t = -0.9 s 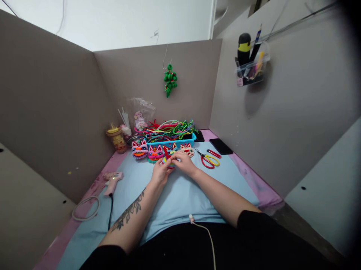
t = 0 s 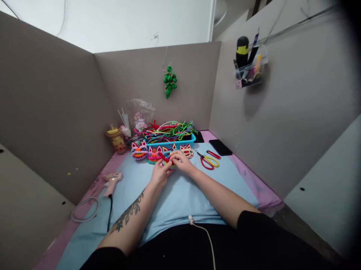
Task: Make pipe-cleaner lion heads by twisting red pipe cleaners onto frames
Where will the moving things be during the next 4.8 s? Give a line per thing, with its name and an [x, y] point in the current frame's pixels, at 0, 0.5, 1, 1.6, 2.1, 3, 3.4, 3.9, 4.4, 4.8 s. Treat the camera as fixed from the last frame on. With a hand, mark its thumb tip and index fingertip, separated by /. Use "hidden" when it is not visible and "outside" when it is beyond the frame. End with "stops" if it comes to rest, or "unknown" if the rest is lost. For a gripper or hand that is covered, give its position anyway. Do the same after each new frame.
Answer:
left hand: [172, 162]/[165, 159] [158, 156]/[160, 154] [164, 158]/[165, 156] [165, 158]/[166, 157] [166, 159]/[167, 157] [161, 157]/[164, 154] [169, 160]/[164, 155] [171, 167]/[168, 155] stops
right hand: [173, 159]/[170, 162] [176, 156]/[174, 154] [173, 158]/[171, 155] [173, 157]/[171, 156] [174, 157]/[172, 157] [174, 157]/[173, 157] [176, 158]/[173, 156] [175, 157]/[175, 153] [175, 158]/[172, 156] [174, 159]/[171, 159]

